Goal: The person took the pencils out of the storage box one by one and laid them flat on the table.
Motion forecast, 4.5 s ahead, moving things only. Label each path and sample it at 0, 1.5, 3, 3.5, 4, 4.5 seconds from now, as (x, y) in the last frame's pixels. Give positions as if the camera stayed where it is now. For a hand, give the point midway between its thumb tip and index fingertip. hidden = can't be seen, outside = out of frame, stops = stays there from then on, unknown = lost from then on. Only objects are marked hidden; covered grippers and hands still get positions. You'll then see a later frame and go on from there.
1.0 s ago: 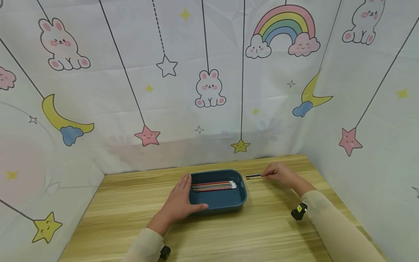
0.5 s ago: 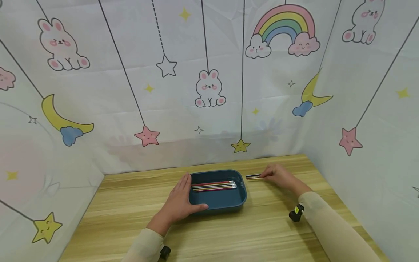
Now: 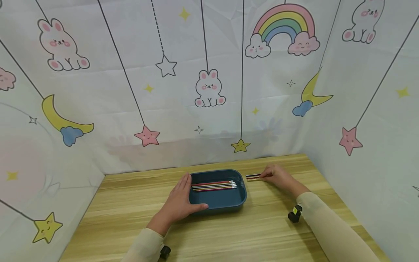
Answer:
right hand: (256, 177) (255, 177) (220, 180) (210, 186) (207, 189) (206, 191)

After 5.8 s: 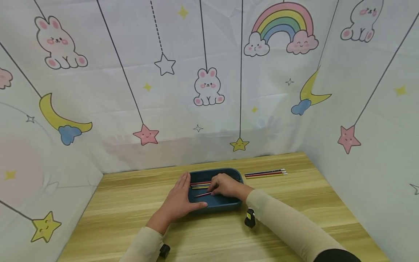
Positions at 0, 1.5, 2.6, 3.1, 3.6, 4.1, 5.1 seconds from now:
red striped pencil: (213, 192) (212, 189) (229, 179) (246, 175) (257, 173) (264, 172) (268, 174)
right hand: (206, 192) (204, 189) (224, 179) (237, 175) (248, 173) (255, 172) (260, 175)

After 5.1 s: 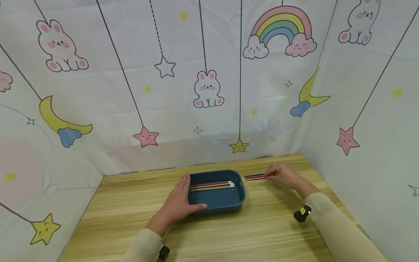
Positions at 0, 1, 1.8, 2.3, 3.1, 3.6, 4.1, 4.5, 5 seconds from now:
right hand: (260, 177) (257, 179) (257, 179) (257, 179) (238, 175) (220, 182) (209, 187) (207, 189) (207, 190)

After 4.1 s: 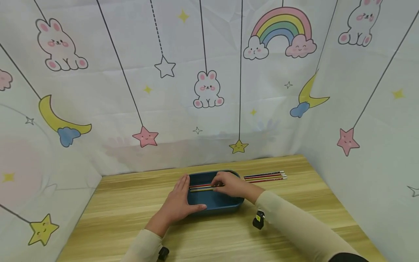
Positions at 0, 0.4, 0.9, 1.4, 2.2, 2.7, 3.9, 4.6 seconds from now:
yellow striped pencil: (211, 189) (211, 189) (211, 189) (211, 191) (212, 192) (212, 192) (217, 185) (239, 180)
right hand: (209, 187) (206, 189) (207, 190) (206, 191) (206, 191) (206, 191) (213, 184) (235, 179)

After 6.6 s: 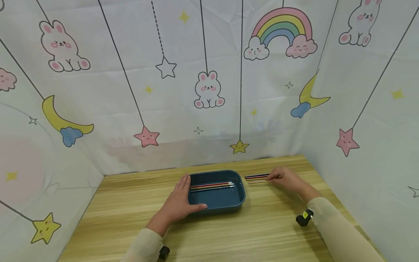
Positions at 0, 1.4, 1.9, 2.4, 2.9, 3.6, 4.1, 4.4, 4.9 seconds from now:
right hand: (263, 179) (262, 181) (263, 180) (256, 176) (233, 174) (211, 184) (205, 188) (203, 189) (204, 192)

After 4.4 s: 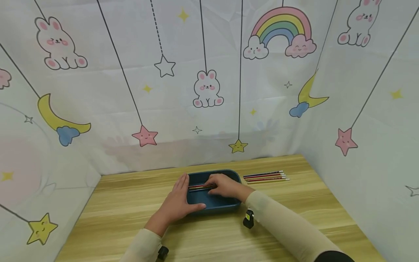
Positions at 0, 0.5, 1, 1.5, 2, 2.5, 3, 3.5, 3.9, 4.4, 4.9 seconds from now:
blue striped pencil: (208, 189) (210, 191) (210, 192) (211, 192) (211, 192) (210, 190) (210, 188) (214, 184) (225, 180) (243, 177) (257, 176)
right hand: (202, 189) (202, 191) (202, 193) (203, 193) (203, 192) (202, 190) (203, 189) (208, 184) (221, 179) (236, 177) (248, 176)

